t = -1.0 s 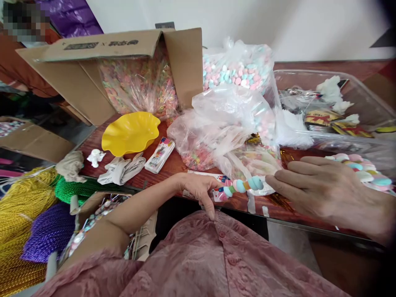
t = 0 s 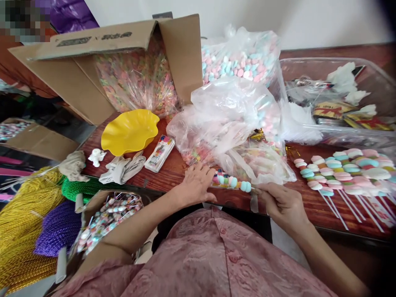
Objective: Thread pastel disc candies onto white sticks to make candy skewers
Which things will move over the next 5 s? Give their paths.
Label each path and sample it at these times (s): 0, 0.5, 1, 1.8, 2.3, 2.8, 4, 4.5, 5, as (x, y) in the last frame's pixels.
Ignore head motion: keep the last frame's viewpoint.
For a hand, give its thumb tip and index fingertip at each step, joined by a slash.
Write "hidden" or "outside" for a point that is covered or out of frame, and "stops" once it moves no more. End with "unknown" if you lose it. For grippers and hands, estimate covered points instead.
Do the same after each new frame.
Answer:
candy skewer with blue end discs: (234, 182) (225, 189) (223, 193) (224, 190) (224, 192) (223, 194) (219, 189) (219, 188) (219, 184)
clear printed candy wrapper: (217, 174) (210, 178) (217, 179) (213, 179) (213, 179) (212, 180) (213, 182) (212, 180) (215, 181)
left hand: (216, 198)/(215, 175) (212, 190)/(214, 187) (218, 202)/(216, 172) (210, 191)/(208, 190) (214, 194)/(214, 192) (205, 193)/(211, 194) (224, 210)/(225, 183) (214, 194)/(211, 191) (227, 196)/(223, 187)
right hand: (260, 190)/(255, 190) (251, 197)/(244, 196) (249, 199)/(242, 198) (253, 200)/(243, 199) (253, 199)/(244, 198) (251, 198)/(243, 200) (234, 191)/(226, 192) (243, 190)/(232, 190) (243, 181)/(234, 181)

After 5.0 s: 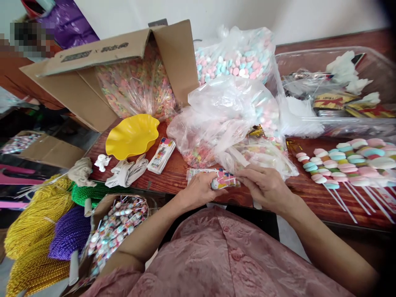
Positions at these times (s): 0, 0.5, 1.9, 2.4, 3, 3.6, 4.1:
candy skewer with blue end discs: (219, 182) (221, 181) (211, 203) (220, 182) (233, 192) (227, 192) (229, 193)
clear printed candy wrapper: (216, 180) (218, 184) (209, 206) hidden hidden (225, 195) (227, 195)
gold twist tie: hidden hidden hidden hidden hidden (301, 191) (293, 190)
left hand: (228, 194)/(223, 185) (229, 174)/(223, 178) (230, 188)/(226, 197) (223, 183)/(221, 190) (235, 194)/(232, 202) (234, 191)/(233, 194) (235, 192)/(235, 195)
right hand: (242, 178)/(233, 178) (239, 168)/(231, 172) (240, 189)/(225, 185) (230, 183)/(224, 179) (278, 195)/(275, 189) (315, 194)/(308, 195) (303, 191)/(300, 194)

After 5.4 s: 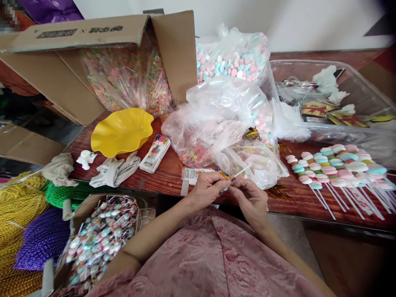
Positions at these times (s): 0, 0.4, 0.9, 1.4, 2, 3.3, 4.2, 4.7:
candy skewer with blue end discs: (225, 184) (228, 188) (241, 190) (237, 191) (232, 192) (213, 221) (215, 153) (184, 194)
clear printed candy wrapper: (223, 188) (226, 192) hidden hidden (231, 194) (211, 220) (216, 156) (184, 194)
gold twist tie: (226, 177) (232, 183) (245, 189) (242, 189) (239, 189) hidden (224, 182) hidden
left hand: (232, 182)/(231, 189) (237, 187)/(229, 195) (249, 191)/(242, 198) (245, 194)/(245, 202) (241, 186)/(235, 193) (236, 238)/(233, 231) (229, 165)/(236, 161) (188, 173)/(197, 159)
right hand: (233, 187)/(234, 189) (250, 185)/(250, 191) (249, 194)/(247, 199) (249, 185)/(243, 185) (301, 185)/(302, 177) (238, 230)/(232, 230) (227, 173)/(230, 184) (202, 188)/(204, 186)

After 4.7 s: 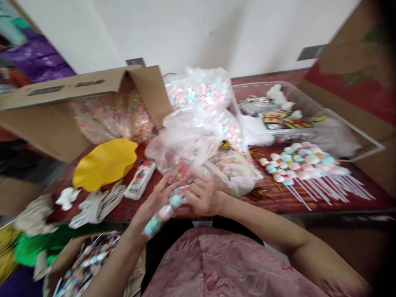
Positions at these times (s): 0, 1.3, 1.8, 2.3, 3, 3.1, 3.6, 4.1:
left hand: (164, 191)/(174, 177) (189, 195)/(193, 191) (186, 192)/(190, 191) (185, 189)/(189, 191) (189, 192)/(189, 197) stops
right hand: (180, 204)/(184, 202) (325, 171)/(334, 171) unknown

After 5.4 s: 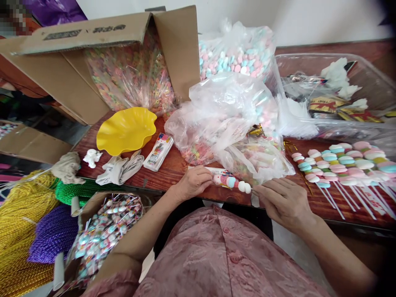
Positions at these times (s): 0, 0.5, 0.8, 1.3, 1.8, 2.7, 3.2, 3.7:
candy skewer with white end discs: (233, 182) (232, 180) (230, 179) (227, 186) (226, 186) (221, 185) (222, 188) (222, 192)
left hand: (213, 182)/(212, 184) (230, 192)/(226, 178) (221, 190)/(224, 181) (228, 195)/(230, 182) (228, 197)/(221, 191) (199, 183)/(198, 183) (207, 190)/(203, 189) (219, 197)/(210, 195)
right hand: (263, 192)/(254, 192) (258, 188)/(251, 189) (262, 180)/(252, 183) (252, 188)/(247, 192) (253, 191)/(246, 193) (249, 190)/(245, 190) (250, 194)/(244, 194) (248, 198)/(243, 199)

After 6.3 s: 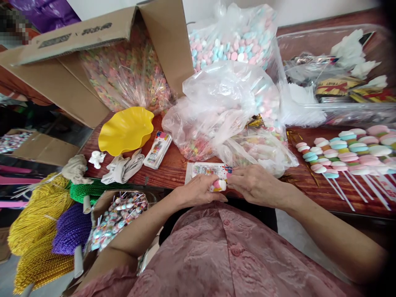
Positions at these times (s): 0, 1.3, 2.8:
candy skewer with white end discs: (218, 185) (221, 173) (207, 196)
clear printed candy wrapper: (210, 174) (216, 172) (206, 197)
left hand: (227, 201)/(222, 188) (221, 156)/(216, 163) (229, 187)/(222, 196)

